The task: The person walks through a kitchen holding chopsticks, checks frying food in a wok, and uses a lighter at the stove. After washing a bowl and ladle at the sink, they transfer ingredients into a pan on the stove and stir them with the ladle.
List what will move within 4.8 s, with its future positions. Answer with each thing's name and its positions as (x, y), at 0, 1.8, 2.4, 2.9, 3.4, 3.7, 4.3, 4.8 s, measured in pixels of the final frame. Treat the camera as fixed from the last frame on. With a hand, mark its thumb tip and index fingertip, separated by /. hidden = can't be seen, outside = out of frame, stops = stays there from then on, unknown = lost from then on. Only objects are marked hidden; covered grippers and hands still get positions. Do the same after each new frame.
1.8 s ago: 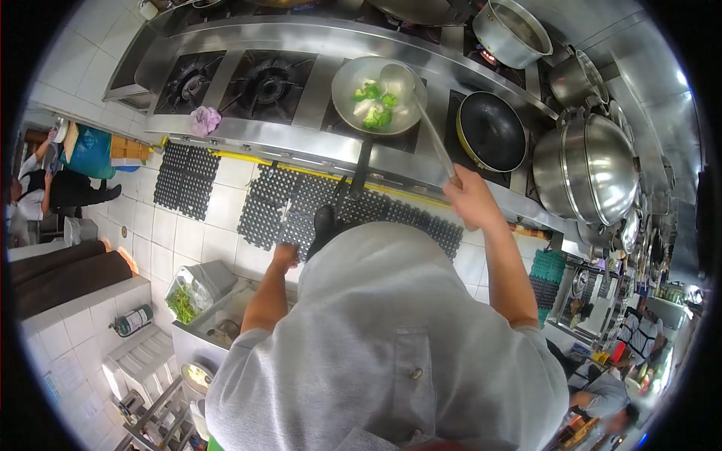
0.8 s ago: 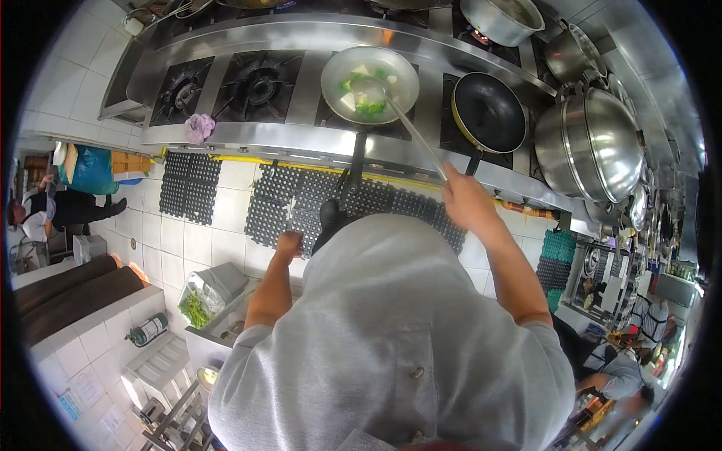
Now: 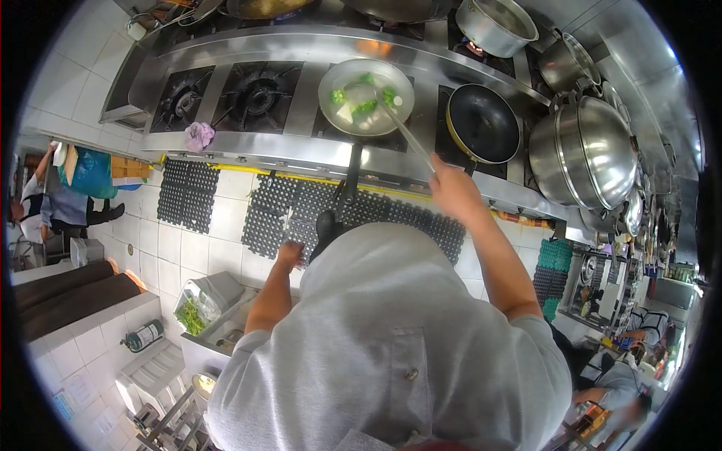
long steel ladle with wooden handle: (400, 126) (407, 129) (431, 132) (468, 136) (455, 143) (406, 129) (426, 118) (430, 114)
left hand: (302, 244)/(303, 250) (316, 216)/(317, 222) (358, 160)/(363, 177) (314, 176)/(324, 183) (318, 164)/(326, 163) (316, 172)/(323, 180) (292, 257)/(293, 261) (305, 245)/(301, 246)
right hand: (436, 180)/(437, 156) (445, 194)/(447, 166) (457, 211)/(462, 182) (494, 207)/(478, 190) (464, 209)/(459, 196) (430, 201)/(433, 179) (457, 188)/(461, 161) (446, 191)/(446, 169)

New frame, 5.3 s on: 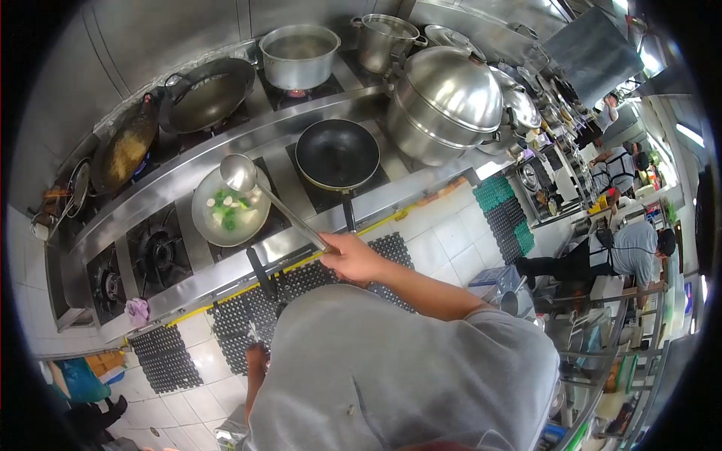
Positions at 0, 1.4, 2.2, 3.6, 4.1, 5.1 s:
left hand: (262, 341)/(264, 345) (275, 298)/(273, 301) (275, 297)/(272, 301) (272, 299)/(270, 304) (268, 304)/(265, 310) (235, 330)/(236, 335)
right hand: (323, 259)/(310, 237) (326, 265)/(316, 252) (328, 263)/(318, 251) (330, 266)/(319, 251) (326, 263)/(319, 252) (318, 263)/(310, 240)

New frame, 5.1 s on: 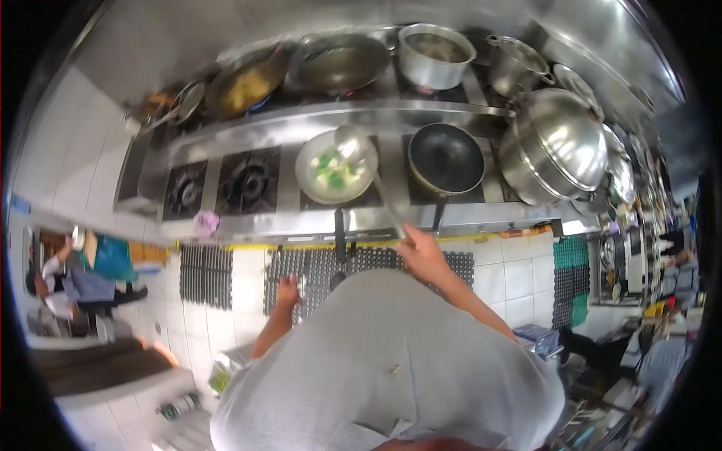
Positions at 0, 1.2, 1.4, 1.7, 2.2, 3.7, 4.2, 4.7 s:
long steel ladle with wooden handle: (377, 184) (348, 209) (343, 198) stops
green long-neck lighter: hidden hidden hidden hidden hidden (640, 299) (483, 89) (477, 116)
left hand: (293, 274)/(291, 279) (281, 280)/(279, 282) (262, 221)/(263, 225) (297, 157)/(294, 150) (531, 201)/(528, 196) (502, 216)/(507, 216) (527, 224)/(523, 237) (429, 181)/(430, 196)
right hand: (400, 245)/(402, 223) (361, 256)/(375, 241) (404, 294)/(417, 288) (424, 323)/(430, 320) (532, 322)/(528, 323) (632, 306)/(645, 296) (485, 89)/(481, 91) (475, 72)/(475, 70)

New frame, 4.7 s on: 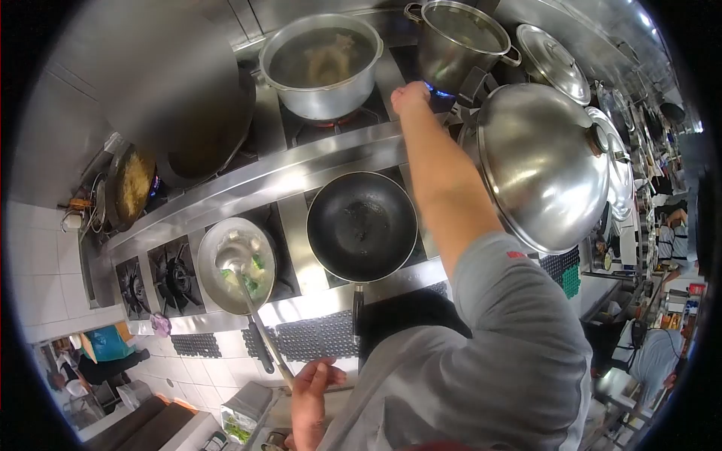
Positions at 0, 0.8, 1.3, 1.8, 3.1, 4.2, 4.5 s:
green long-neck lighter: (397, 225) (349, 394) (352, 436) (366, 437) stops
left hand: (324, 365)/(334, 362) (372, 380)/(373, 373) (368, 432)/(364, 430) (374, 429)/(374, 429) stops
right hand: (410, 85)/(409, 82) (456, 310)/(452, 310) (470, 263)/(465, 262) stops

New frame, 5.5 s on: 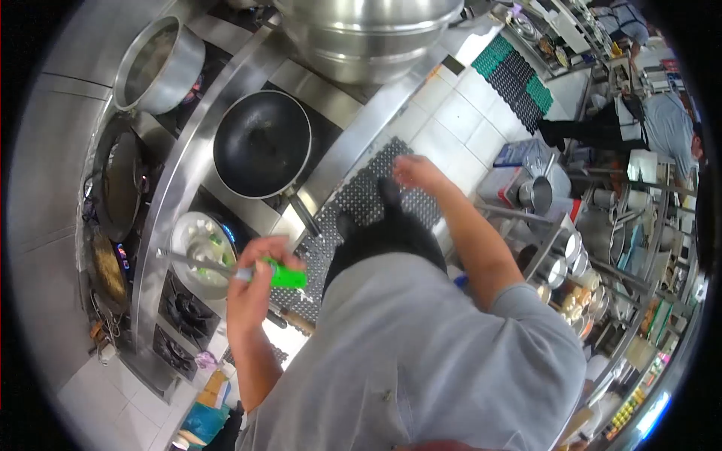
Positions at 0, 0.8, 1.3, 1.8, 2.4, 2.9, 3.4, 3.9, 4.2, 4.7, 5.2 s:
green long-neck lighter: (248, 273) (289, 383) (292, 377) (293, 375) (304, 375) (305, 374) (304, 371) (276, 360) (277, 297) (444, 341) (527, 347)
left hand: (262, 263)/(282, 239) (292, 371)/(313, 354) (295, 365)/(312, 351) (299, 362)/(313, 349) (307, 360)/(323, 349) (309, 359)/(324, 347) (311, 355)/(324, 343) (274, 351)/(293, 325) (258, 302)/(280, 238) (461, 348)/(464, 300) (432, 353)/(421, 329)
right hand: (399, 159)/(395, 163) (402, 110)/(400, 114) (405, 112)/(398, 112) (401, 112)/(398, 114) (399, 111)/(399, 112) (395, 115)/(399, 110) (403, 106)/(401, 108) (378, 153)/(382, 161) (353, 301)/(327, 256) (463, 349)/(478, 332) (518, 364)/(539, 353)

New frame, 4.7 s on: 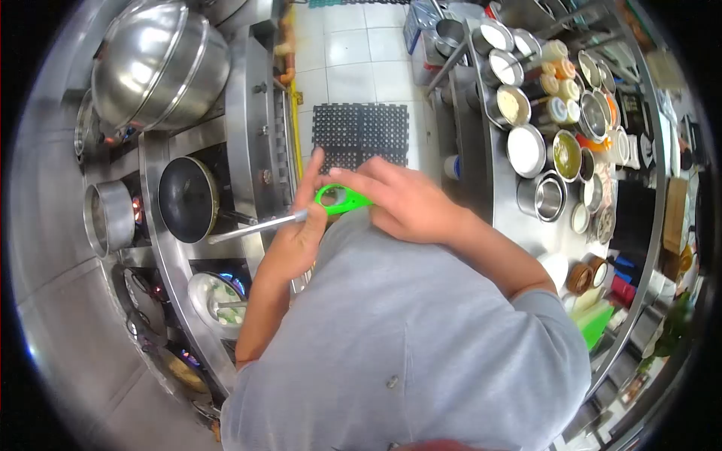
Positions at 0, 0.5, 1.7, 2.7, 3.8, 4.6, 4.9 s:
long steel ladle with wooden handle: (231, 304) (231, 304) (231, 304) (231, 322) (239, 320) (212, 301) (222, 311)
silver frying pan with broccoli: (217, 304) (217, 304) (217, 304) (219, 323) (218, 342) stops
green long-neck lighter: (310, 211) (512, 151) hidden hidden hidden hidden hidden
left hand: (313, 202)/(316, 157) (381, 239)/(369, 226) (251, 377)/(250, 360) (262, 326)/(275, 322) (327, 322)/(333, 324) (345, 321)/(347, 319) (345, 329)/(351, 326)
right hand: (377, 207)/(334, 172) (530, 183)/(536, 147) (671, 112)/(677, 114) (242, 332)/(246, 326) (250, 324)/(254, 318) (239, 305)/(228, 298) (254, 316)/(246, 309)

